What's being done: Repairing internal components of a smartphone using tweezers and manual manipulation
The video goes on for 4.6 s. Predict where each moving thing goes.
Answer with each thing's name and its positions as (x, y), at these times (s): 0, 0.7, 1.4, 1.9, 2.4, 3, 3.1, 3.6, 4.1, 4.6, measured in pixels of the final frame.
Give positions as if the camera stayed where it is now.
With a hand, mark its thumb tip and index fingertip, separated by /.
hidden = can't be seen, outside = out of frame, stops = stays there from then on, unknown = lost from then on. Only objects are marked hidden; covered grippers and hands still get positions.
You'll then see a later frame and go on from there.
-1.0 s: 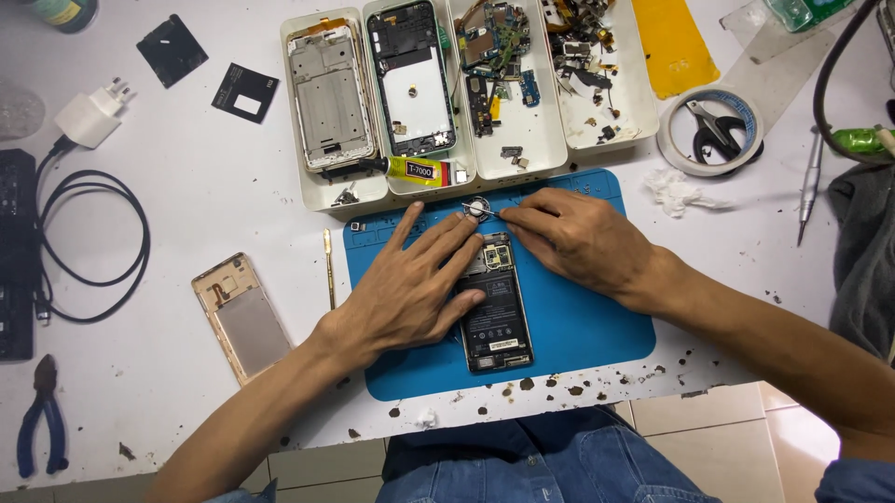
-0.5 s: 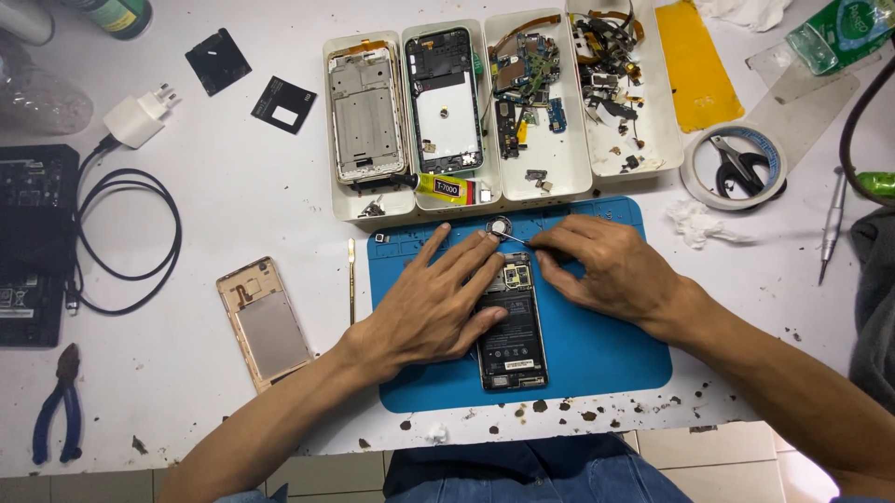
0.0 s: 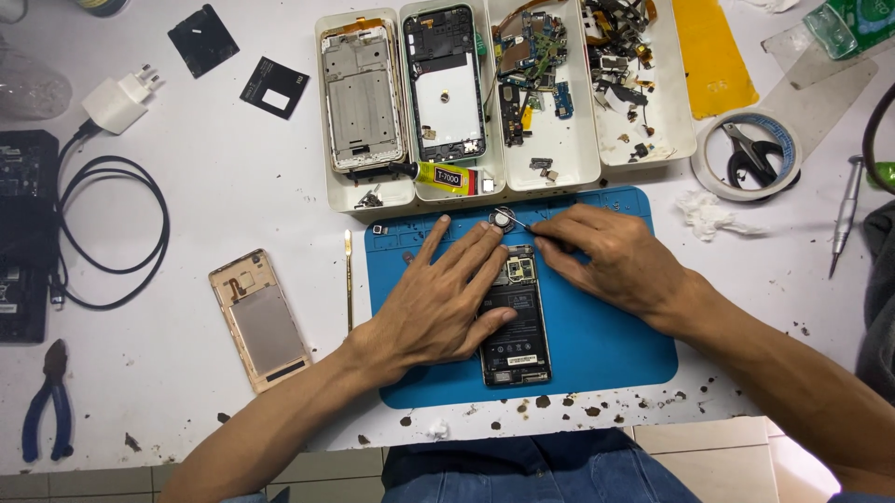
left hand: (516, 313)/(506, 252) (515, 312)/(505, 252) (515, 307)/(506, 251) (514, 308)/(507, 252) (513, 308)/(507, 252) (514, 308)/(507, 252) (515, 308)/(508, 252) (515, 307)/(508, 253) (448, 276)/(450, 266) (431, 309)/(448, 310)
right hand: (535, 238)/(531, 231) (539, 237)/(537, 230) (543, 237)/(541, 229) (540, 243)/(536, 236) (536, 238)/(530, 232) (537, 239)/(531, 230) (537, 241)/(533, 233) (576, 244)/(562, 247) (557, 247)/(537, 230) (554, 243)/(539, 223)

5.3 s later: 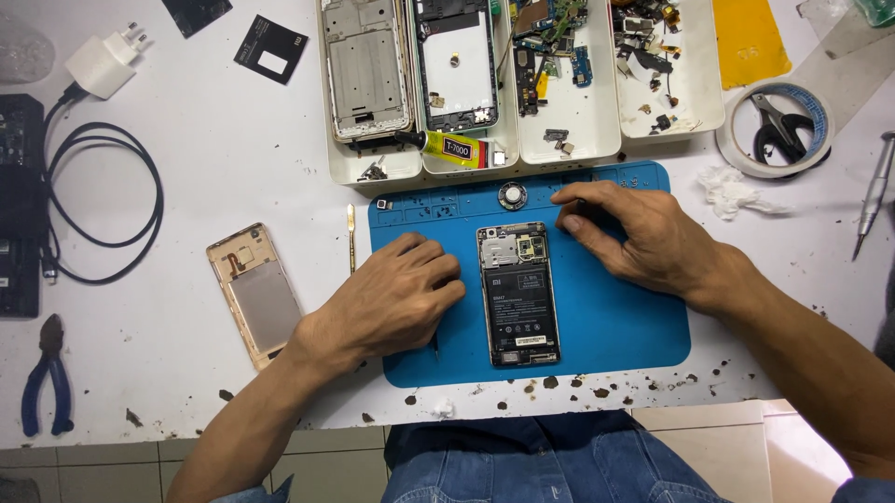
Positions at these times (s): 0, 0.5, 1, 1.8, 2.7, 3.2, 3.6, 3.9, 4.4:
left hand: (447, 285)/(452, 295) (449, 285)/(458, 292) (445, 278)/(493, 259) (451, 272)/(485, 263) stops
right hand: (570, 217)/(557, 195) (569, 220)/(553, 199) (567, 223)/(548, 204) (564, 226)/(541, 213) (500, 224)/(497, 202) (498, 221)/(493, 200) (497, 221)/(489, 200) (497, 218)/(489, 199) (495, 225)/(489, 194)

